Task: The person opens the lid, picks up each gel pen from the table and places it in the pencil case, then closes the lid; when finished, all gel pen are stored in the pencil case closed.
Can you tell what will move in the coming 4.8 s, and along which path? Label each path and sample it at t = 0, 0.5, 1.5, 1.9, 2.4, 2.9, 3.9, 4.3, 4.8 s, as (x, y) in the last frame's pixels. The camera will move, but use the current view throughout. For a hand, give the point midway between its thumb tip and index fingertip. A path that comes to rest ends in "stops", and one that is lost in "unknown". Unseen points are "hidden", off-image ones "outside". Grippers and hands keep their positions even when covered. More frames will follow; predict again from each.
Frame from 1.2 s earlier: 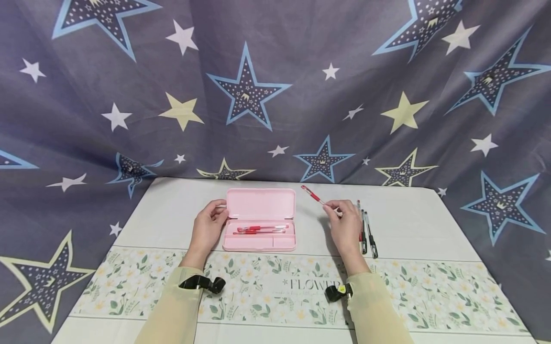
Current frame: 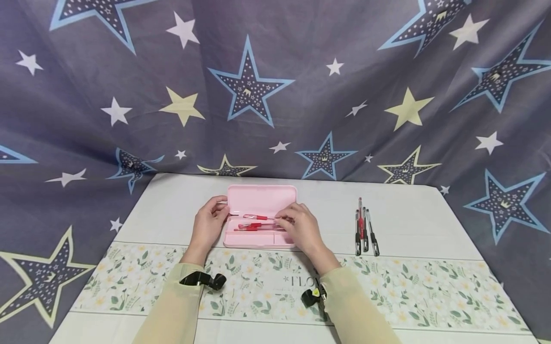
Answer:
right hand: (270, 218) (266, 220) (270, 218) (283, 213) (306, 207) (337, 201) (367, 205) (370, 211) (365, 217)

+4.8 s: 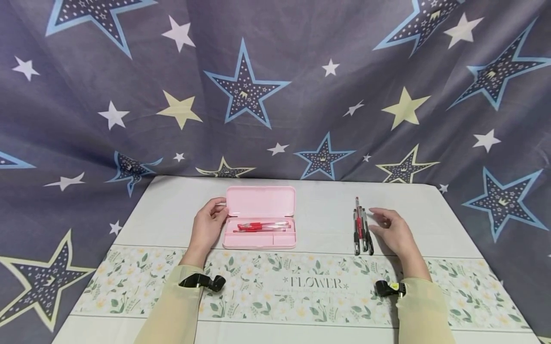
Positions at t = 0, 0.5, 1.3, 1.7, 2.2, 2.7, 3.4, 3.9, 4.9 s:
black gel pen: (368, 233) (361, 232) (347, 232) (346, 232) (346, 236) (346, 239) (336, 230) (320, 217) (269, 221)
black gel pen: (363, 230) (357, 230) (344, 230) (344, 231) (347, 229) (347, 230) hidden hidden (351, 230)
red gel pen: (358, 219) (350, 218) (345, 218) stops
black gel pen: (356, 232) (349, 232) (335, 229) (334, 230) (333, 229) stops
right hand: (364, 217) (355, 220) (344, 224) (344, 225) (347, 230) (351, 234) (348, 229) (333, 221) (283, 220)

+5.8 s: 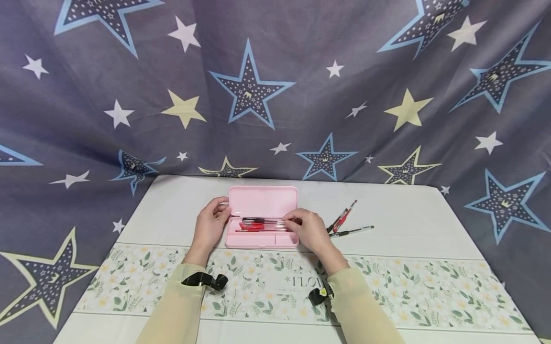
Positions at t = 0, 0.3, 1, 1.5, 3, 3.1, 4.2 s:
right hand: (279, 221) (279, 220) (292, 215) (321, 210) (354, 221) (354, 222) (356, 231)

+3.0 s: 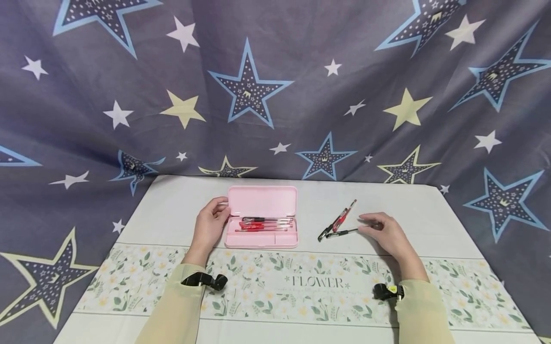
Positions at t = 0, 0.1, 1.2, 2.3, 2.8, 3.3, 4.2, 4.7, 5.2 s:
black gel pen: (351, 231) (351, 231) (349, 233) (352, 222) (341, 216) (321, 214) (275, 219) (267, 224) (266, 227)
right hand: (353, 221) (354, 221) (356, 230) (366, 218) (357, 214) (338, 212) (289, 215) (279, 221) (278, 225)

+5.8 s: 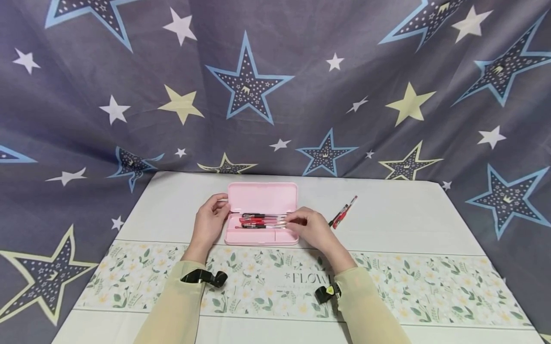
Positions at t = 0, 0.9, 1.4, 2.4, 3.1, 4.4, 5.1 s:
red gel pen: (345, 212) (345, 212) (345, 212) (346, 213) (349, 215) (354, 220) (337, 210)
right hand: (280, 222) (320, 205) (333, 205) (336, 208) (344, 210) (348, 220) (335, 208)

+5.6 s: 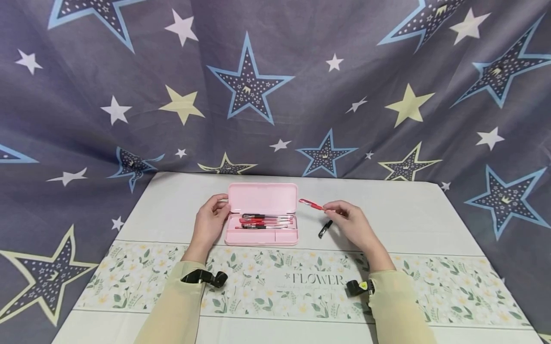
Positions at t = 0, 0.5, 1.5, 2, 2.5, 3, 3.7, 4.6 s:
red gel pen: (321, 208) (293, 213) (265, 221) stops
right hand: (319, 209) (295, 215) (270, 221) (271, 220) (296, 208) (325, 203) (329, 209) (330, 216)

